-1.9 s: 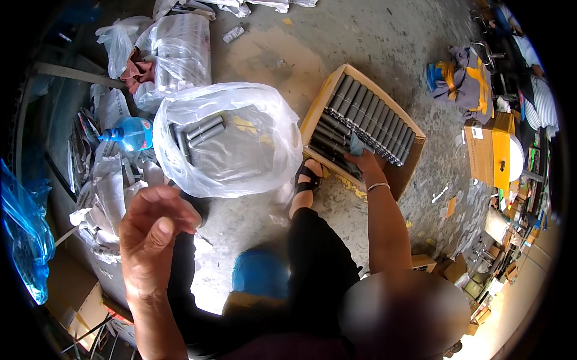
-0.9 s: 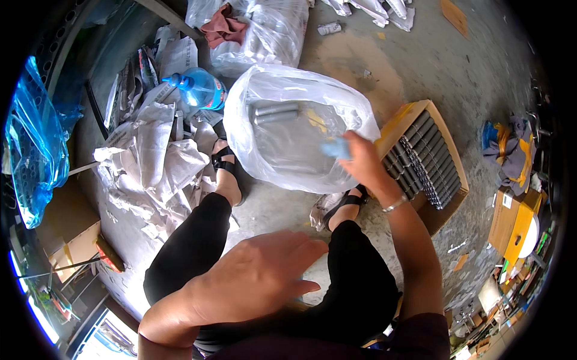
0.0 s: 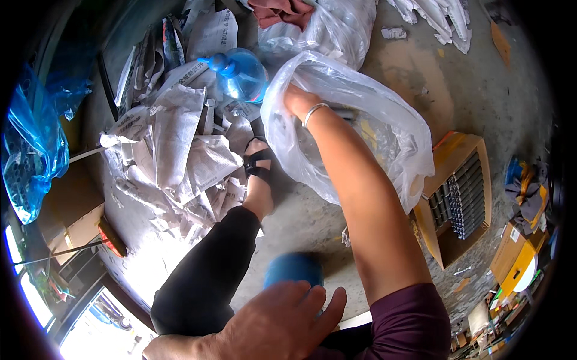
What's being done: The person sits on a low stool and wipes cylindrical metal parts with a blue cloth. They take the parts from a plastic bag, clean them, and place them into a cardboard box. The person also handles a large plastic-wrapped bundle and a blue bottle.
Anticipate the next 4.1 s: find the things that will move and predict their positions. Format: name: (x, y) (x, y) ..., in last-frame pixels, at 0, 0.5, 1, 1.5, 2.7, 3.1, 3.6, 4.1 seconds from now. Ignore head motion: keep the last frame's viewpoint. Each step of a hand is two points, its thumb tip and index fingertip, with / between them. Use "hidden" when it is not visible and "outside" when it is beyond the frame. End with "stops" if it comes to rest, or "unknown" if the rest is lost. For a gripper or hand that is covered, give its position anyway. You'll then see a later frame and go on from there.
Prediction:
light blue cloth: (347, 163) (328, 158) (364, 115) (387, 136) (472, 307) (464, 294) (486, 343) hidden
gray metal cylinder: hidden hidden (399, 191) (391, 179) hidden hidden hidden hidden
gray metal cylinder: hidden hidden (361, 134) (366, 170) stops
open translucent plastic bag: (347, 133) (361, 164) stops
left hand: (317, 328)/(343, 295) (316, 333)/(344, 304) (339, 333)/(363, 302) (337, 324)/(359, 297) (402, 340)/(404, 293) (419, 329)/(401, 321) (414, 340)/(416, 332) (399, 332)/(400, 321)
right hand: (283, 101)/(280, 95) (339, 150)/(330, 140) (369, 120)/(369, 106) (393, 148)/(398, 138) unknown

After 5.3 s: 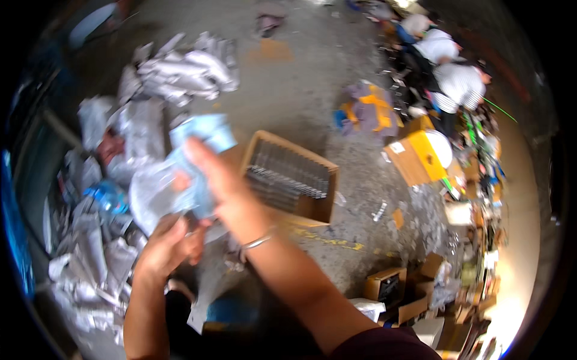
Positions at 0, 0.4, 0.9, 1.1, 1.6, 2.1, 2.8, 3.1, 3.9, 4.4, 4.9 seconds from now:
light blue cloth: (200, 157) (192, 166) (174, 196) (164, 217) (157, 234) (157, 250) (167, 241) (177, 253) (166, 239) (173, 214) (188, 227)
gray metal cylinder: (192, 211) (175, 197) (160, 182) (151, 194) (130, 225) (123, 220) (130, 214) (127, 222) (134, 224) (136, 200) (129, 203)
left hand: (186, 220)/(204, 224) (201, 217)/(205, 224) (125, 187)/(137, 172) (127, 185)/(130, 169) (92, 191)/(102, 181) (104, 189)/(109, 176) (107, 192)/(121, 180) (98, 203)/(111, 189) (101, 186)/(109, 191) (110, 191)/(129, 184) (114, 201)/(140, 182)
right hand: (194, 134)/(184, 153) (185, 147)/(178, 158) (166, 209)/(172, 195) (159, 235)/(161, 217) (148, 244)/(156, 234) (146, 264)/(150, 252) (155, 226)/(159, 236) (163, 203)/(154, 249) (150, 222)/(156, 227) (160, 192)/(160, 200) (171, 186)/(162, 205)

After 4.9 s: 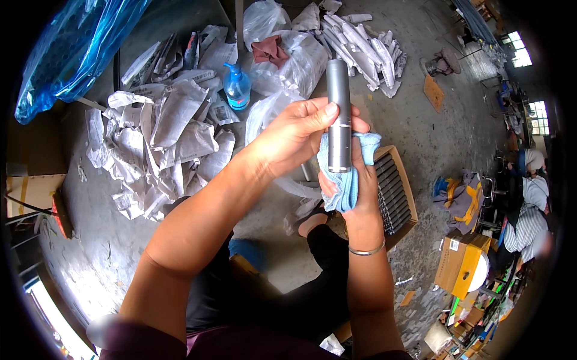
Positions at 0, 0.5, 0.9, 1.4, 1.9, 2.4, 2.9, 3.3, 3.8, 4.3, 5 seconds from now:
light blue cloth: (346, 176) (392, 137) (409, 147) (404, 145) (381, 137) (337, 169) (332, 175) (350, 157) (349, 155) (347, 156) (370, 140)
gray metal cylinder: (339, 117) (349, 147) (377, 160) (375, 156) (380, 141) (349, 124) (310, 116) (310, 112) (311, 112) (314, 107) (299, 116)
left hand: (339, 104)/(357, 112) (349, 133)/(360, 151) (347, 158)/(349, 184) (348, 175)/(345, 169) (346, 169)/(341, 151) (319, 87)/(335, 90) (292, 76)/(301, 76) (294, 75)/(292, 78) (298, 77)/(296, 77) (292, 76)/(301, 74) (278, 90)/(280, 83)
right hand: (366, 136)/(336, 141) (424, 140)/(389, 119) (436, 143)/(401, 132) (429, 139)/(398, 126) (395, 133)/(367, 115) (346, 171)/(320, 155) (316, 179)/(317, 169) (342, 153)/(338, 144) (341, 146)/(333, 136) (349, 138)/(336, 128) (353, 137)/(358, 131)

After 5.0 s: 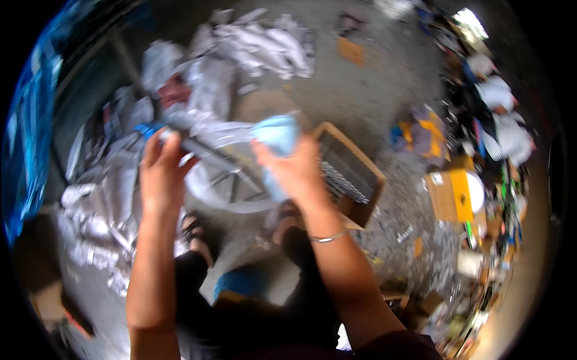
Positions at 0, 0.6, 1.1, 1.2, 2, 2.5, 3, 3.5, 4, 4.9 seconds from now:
light blue cloth: (276, 139) (251, 141) (348, 173) (338, 185) (315, 179) (322, 191) (321, 190) (323, 185) (314, 180) (337, 185)
gray metal cylinder: (203, 151) (235, 129) (338, 165) (330, 176) hidden hidden hidden hidden hidden hidden
left hand: (173, 138)/(174, 129) (217, 129)/(217, 126) (246, 132)/(251, 133) (245, 135)/(249, 137) (258, 151)/(254, 154) unknown
right hand: (257, 146)/(260, 137) (259, 151)/(266, 137) (339, 178)/(346, 170) (330, 190)/(339, 181) (314, 187)/(316, 181) (317, 196)/(321, 196) (316, 195)/(317, 193) (321, 188)/(325, 181) (316, 189)/(317, 173) (335, 179)/(333, 174)

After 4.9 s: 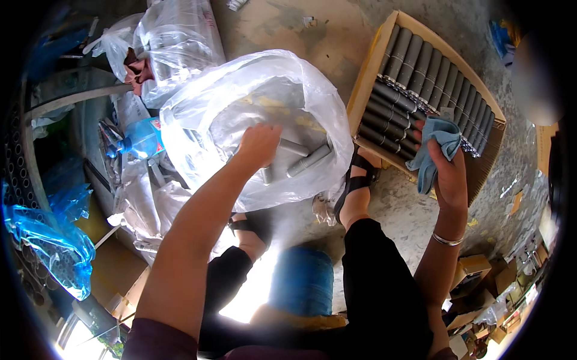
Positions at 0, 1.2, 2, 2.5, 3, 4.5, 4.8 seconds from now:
light blue cloth: (435, 148) hidden (209, 275) (188, 257) (183, 334) outside hidden
gray metal cylinder: (287, 145) (199, 320) (161, 162) (137, 257) (97, 263) (219, 313) outside
left hand: (270, 144)/(275, 134) (232, 356)/(219, 312) (108, 276)/(94, 201) (66, 246)/(74, 242) (65, 308)/(70, 249) (248, 334)/(221, 297) outside

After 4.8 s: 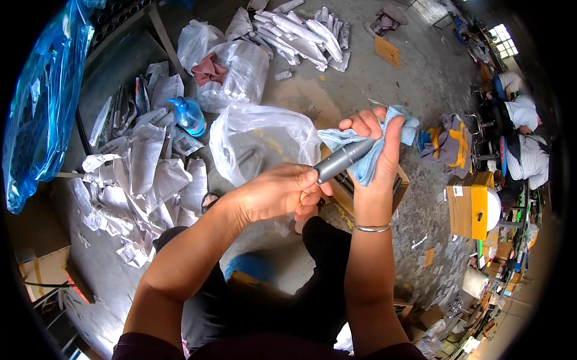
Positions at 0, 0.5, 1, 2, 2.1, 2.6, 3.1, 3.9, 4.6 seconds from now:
light blue cloth: (371, 144) (324, 150) (297, 178) (321, 159) (322, 160) (327, 149) (336, 146) (318, 164) (381, 197)
gray metal cylinder: (345, 157) (342, 119) (285, 137) (271, 119) (273, 119) (272, 121) (273, 127) (275, 129) (365, 174)
left hand: (316, 170)/(328, 192) (311, 171)/(302, 175) (272, 121)/(296, 109) (244, 103)/(251, 96) (246, 105)/(253, 96) (255, 110)/(256, 102) (259, 110)/(261, 104) (274, 118)/(267, 111) (292, 121)/(293, 123)
right hand: (403, 121)/(379, 116) (310, 136)/(311, 130) (279, 180)/(281, 181) (311, 139)/(309, 142) (316, 136)/(312, 143) (343, 124)/(320, 121) (365, 120)/(327, 114) (296, 162)/(307, 147) (373, 192)/(376, 191)

